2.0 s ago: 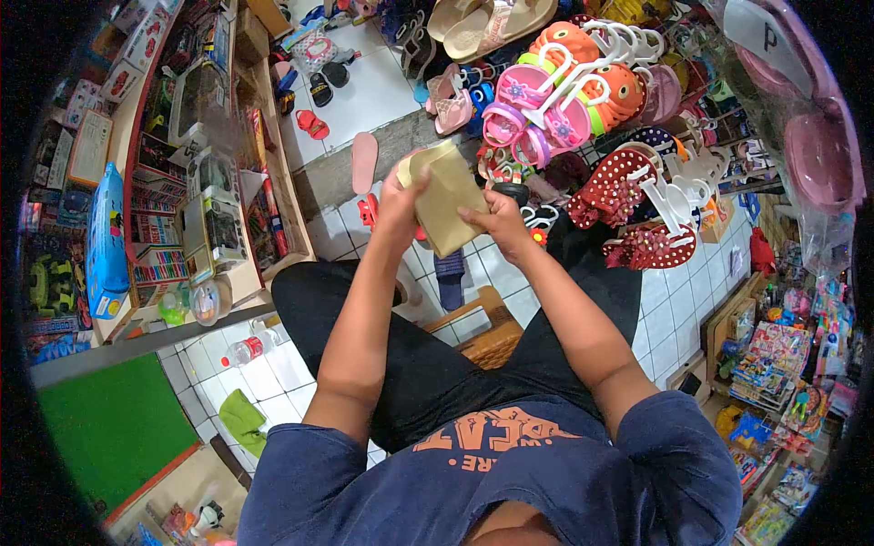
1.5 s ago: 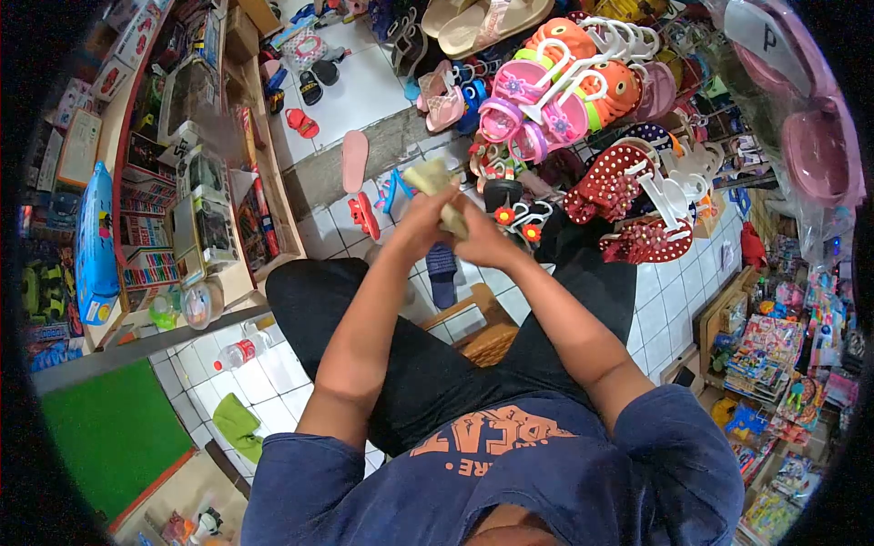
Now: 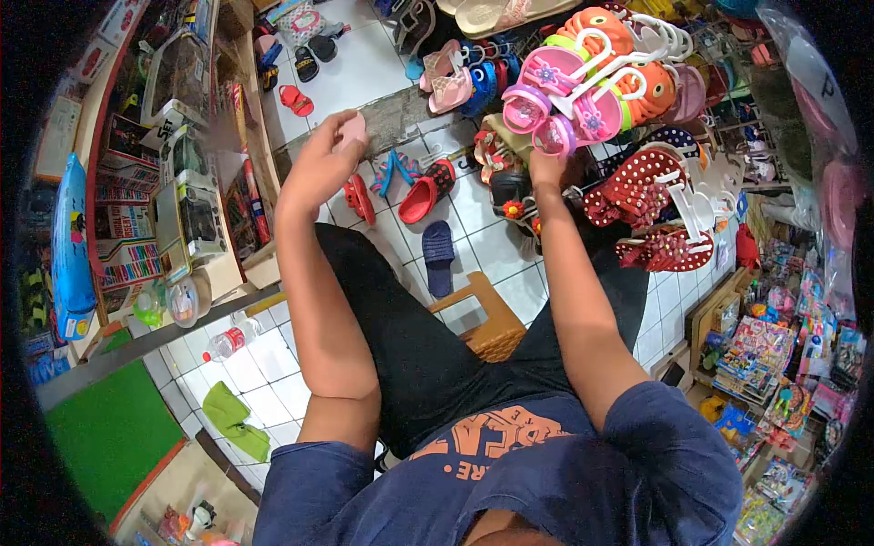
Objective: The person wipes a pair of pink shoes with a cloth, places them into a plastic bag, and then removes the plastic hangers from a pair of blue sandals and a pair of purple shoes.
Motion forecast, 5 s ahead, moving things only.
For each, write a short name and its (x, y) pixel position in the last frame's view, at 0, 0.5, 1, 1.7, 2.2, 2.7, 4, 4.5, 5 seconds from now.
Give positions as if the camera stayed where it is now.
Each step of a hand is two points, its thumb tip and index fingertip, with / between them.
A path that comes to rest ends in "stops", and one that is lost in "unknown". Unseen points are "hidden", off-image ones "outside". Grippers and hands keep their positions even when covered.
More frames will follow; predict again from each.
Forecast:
blue sandal with pink straps: (384, 172) (384, 172) (384, 172) (379, 172) (382, 174) (387, 176) (473, 230) (453, 254) (457, 248)
blue sandal with pink straps: (407, 168) (407, 168) (407, 168) (396, 161) (399, 163) (399, 169) (494, 224) (475, 247) (480, 226)
left hand: (363, 132)/(352, 112) (375, 154)/(359, 137) (343, 149)/(314, 150) (401, 163)/(379, 153) (399, 164)/(378, 154) (398, 150)/(385, 139) (485, 202)/(487, 188) (466, 242)/(421, 200) (450, 213)/(448, 203)
right hand: (533, 141)/(555, 140) (432, 223)/(441, 210) (422, 242)/(424, 245) (378, 179)/(404, 152) (383, 179)/(410, 153) (397, 176)/(408, 175) (494, 239)/(493, 202) (485, 256)/(469, 230) (496, 236)/(487, 202)

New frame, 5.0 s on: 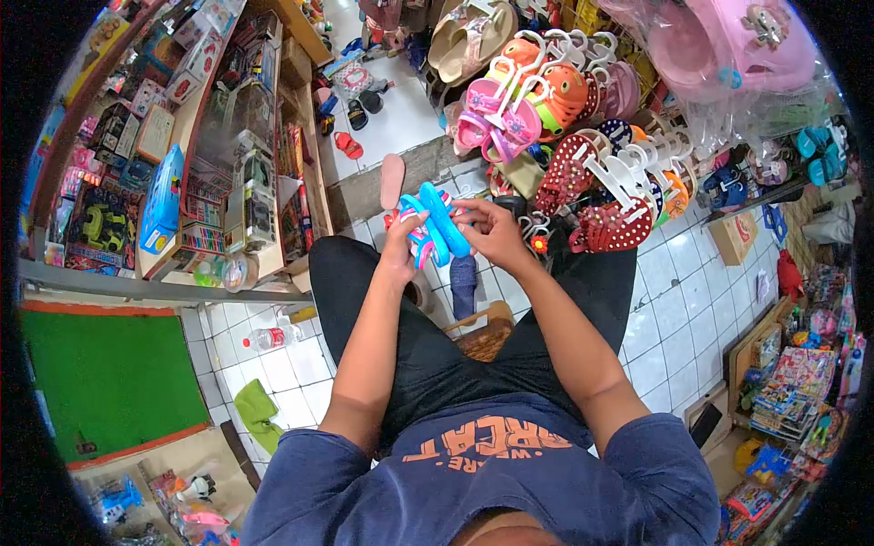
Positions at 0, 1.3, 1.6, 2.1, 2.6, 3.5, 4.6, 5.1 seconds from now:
blue sandal with pink straps: (422, 232) (418, 233) (430, 237) (465, 282) (470, 339) (419, 258) (333, 143) (316, 127)
blue sandal with pink straps: (445, 220) (445, 215) (478, 218) (511, 260) (510, 345) (451, 244) (350, 129) (327, 116)
left hand: (423, 211)/(427, 207) (431, 211)/(434, 207) (389, 204)/(416, 197) (413, 214)/(435, 204) (413, 235)/(442, 223) (403, 205)/(436, 201) (341, 130)/(386, 114) (326, 126)/(355, 109)
right hand: (459, 228)/(454, 203) (461, 217)/(470, 205) (472, 209)/(481, 198) (468, 218)/(477, 205) (459, 254)/(455, 235) (462, 232)/(475, 202) (456, 255)/(463, 239) (436, 275)/(438, 281)

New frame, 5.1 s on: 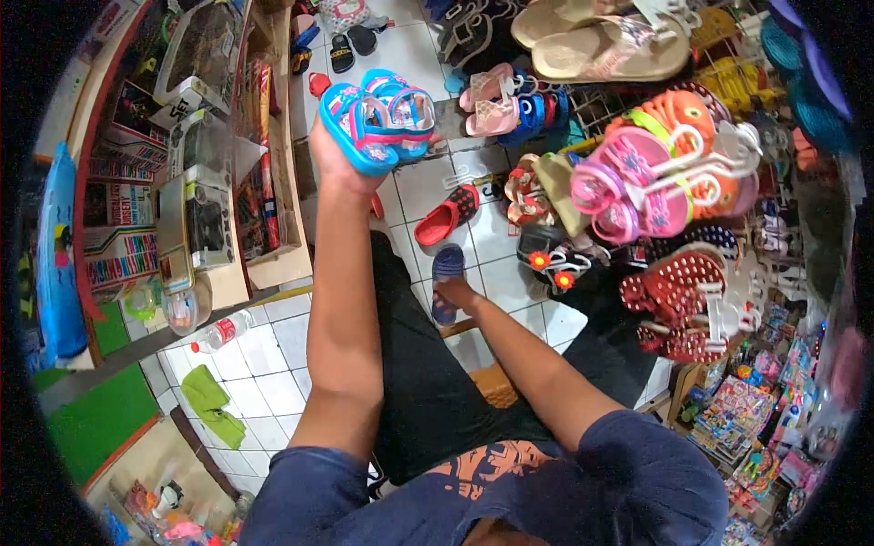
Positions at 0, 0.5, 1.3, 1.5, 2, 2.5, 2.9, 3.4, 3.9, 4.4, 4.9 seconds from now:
blue sandal with pink straps: (358, 130) (371, 118) (381, 132) (381, 135) (362, 126) (309, 132) (337, 194) (459, 349) (439, 292) (461, 308) (478, 319)
blue sandal with pink straps: (400, 116) (412, 99) (417, 112) (415, 113) (405, 102) (350, 112) (383, 170) (510, 323) (485, 276) (503, 291) (518, 309)
black plastic hanger: (492, 187) (492, 187) hidden hidden hidden (459, 274) (531, 341) (599, 377) (586, 378) (573, 372) (584, 355)
left hand: (334, 90)/(393, 71) (343, 89)/(369, 80) (351, 102)/(376, 90) (353, 106)/(378, 95) (342, 83)/(392, 74) (274, 93)/(344, 77) (267, 150)/(390, 123) (421, 335)/(506, 245) (420, 257)/(463, 224) (463, 263)/(485, 255) (496, 288)/(509, 283)
right hand: (431, 285)/(432, 292) (445, 250)/(447, 252) (476, 210)/(486, 189) (473, 207)/(483, 192) (465, 257)/(467, 247) (465, 277)/(466, 263) (513, 322)/(508, 299) (561, 324)/(567, 276) (559, 309)/(551, 285) (537, 303)/(529, 292) (539, 296)/(536, 288)

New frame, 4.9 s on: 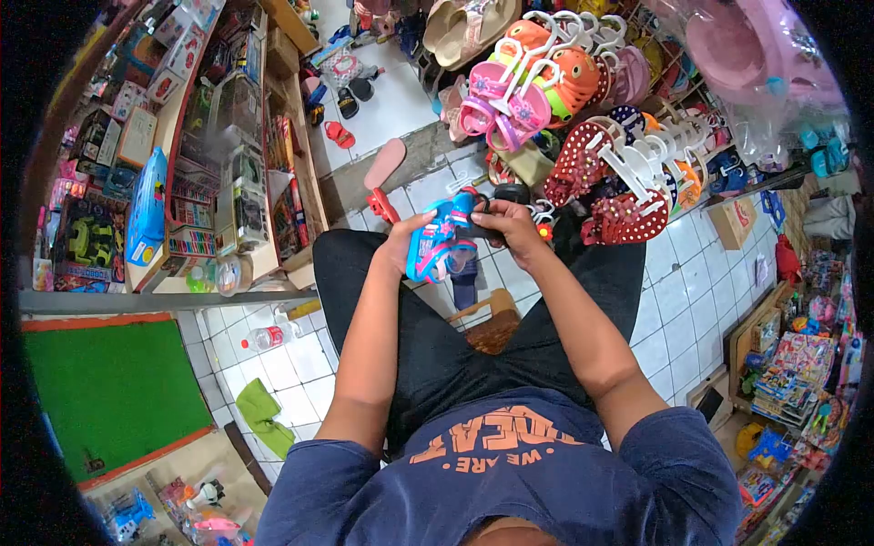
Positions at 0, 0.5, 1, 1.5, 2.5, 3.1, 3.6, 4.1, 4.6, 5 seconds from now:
blue sandal with pink straps: (429, 243) (433, 238) (442, 231) (444, 227) (442, 222) (435, 218) (445, 218) (445, 224) (423, 213) (415, 218)
blue sandal with pink straps: (462, 232) (467, 231) (475, 231) (477, 228) (493, 234) (488, 237) (489, 234) (491, 241) (490, 241) (497, 254)
black plastic hanger: (477, 222) (476, 211) (482, 208) (482, 209) (478, 197) (474, 195) (479, 193) (477, 200) (462, 188) (456, 209)
left hand: (430, 211)/(454, 215) (417, 207)/(448, 203) (446, 198)/(452, 204) (458, 210)/(451, 190) (455, 213)/(440, 174) (438, 198)/(440, 170) (449, 200)/(444, 176) (455, 227)/(449, 178) (430, 206)/(421, 175) (423, 217)/(426, 178)
right hand: (475, 217)/(475, 214) (477, 205)/(477, 195) (483, 199)/(484, 194) (496, 190)/(488, 190) (487, 194)/(490, 192) (480, 197)/(482, 196) (493, 191)/(490, 190) (494, 194)/(489, 194) (475, 207)/(476, 209) (470, 214)/(472, 225)

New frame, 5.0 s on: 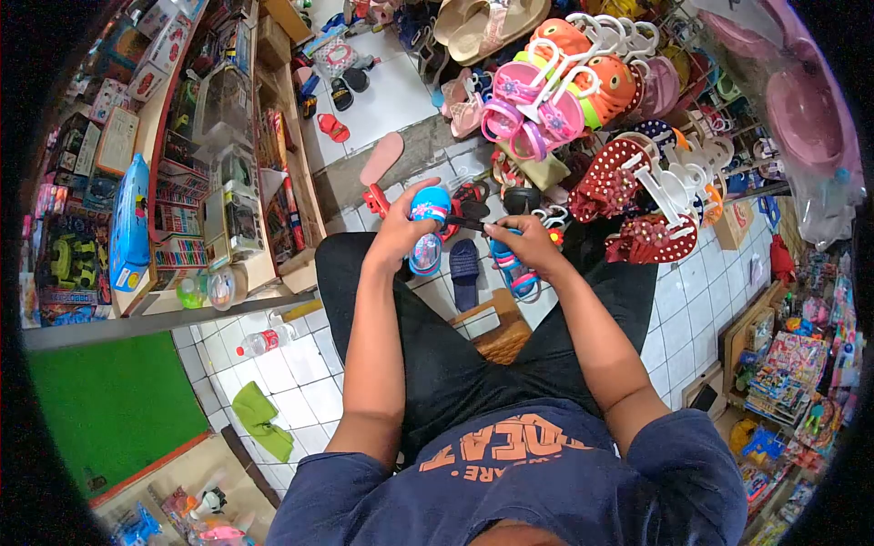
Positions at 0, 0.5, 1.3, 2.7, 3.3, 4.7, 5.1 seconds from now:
blue sandal with pink straps: (427, 228) (433, 216) (455, 205) (447, 275) (453, 269) (480, 230) (478, 224)
blue sandal with pink straps: (515, 266) (512, 255) (519, 241) (531, 257) (520, 256) (529, 267) (531, 278)
black plastic hanger: (471, 218) (475, 205) (491, 196) (488, 252) (488, 236) (499, 237) (504, 235)
left hand: (438, 228)/(439, 184) (442, 229)/(447, 180) (468, 206)/(469, 183) (472, 254)/(469, 251) (472, 244)/(468, 238) (489, 252)/(487, 205) (478, 245)/(480, 188)
right hand: (488, 225)/(488, 235) (493, 214)/(492, 225) (510, 200)/(507, 205) (535, 205)/(518, 217) (532, 214)/(520, 220) (506, 239)/(510, 231) (511, 241)/(513, 233)

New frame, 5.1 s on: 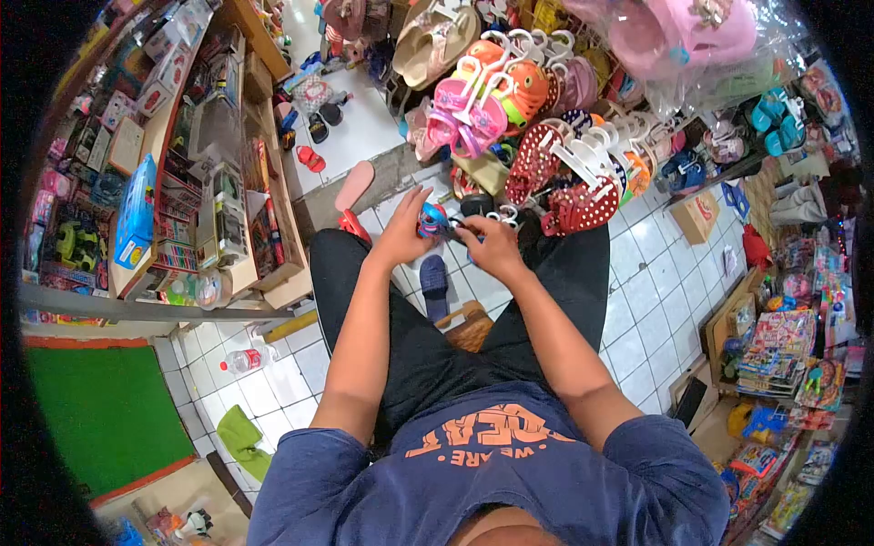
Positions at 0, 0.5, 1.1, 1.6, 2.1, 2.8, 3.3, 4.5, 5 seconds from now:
blue sandal with pink straps: (432, 221) (420, 213) (386, 134) (346, 91) (303, 34) (313, 65) (323, 12) (402, 2) outside
blue sandal with pink straps: (478, 258) (471, 257) (456, 172) (395, 115) (383, 35) (360, 77) (375, 15) (436, 4) (443, 5)
black plastic hanger: (453, 227) (445, 222) (412, 124) (365, 78) (342, 8) (334, 52) outside outside outside
left hand: (434, 240)/(431, 189) (440, 232)/(441, 192) (364, 126)/(363, 90) (366, 143)/(352, 117) (361, 131)/(345, 102) (352, 133)/(343, 115) (362, 130)/(361, 114) (378, 132)/(387, 125) unknown
right hand: (460, 231)/(462, 225) (455, 218)/(457, 206) (412, 105)/(423, 105) (356, 63)/(370, 58) outside (325, 44)/(338, 39) outside outside outside

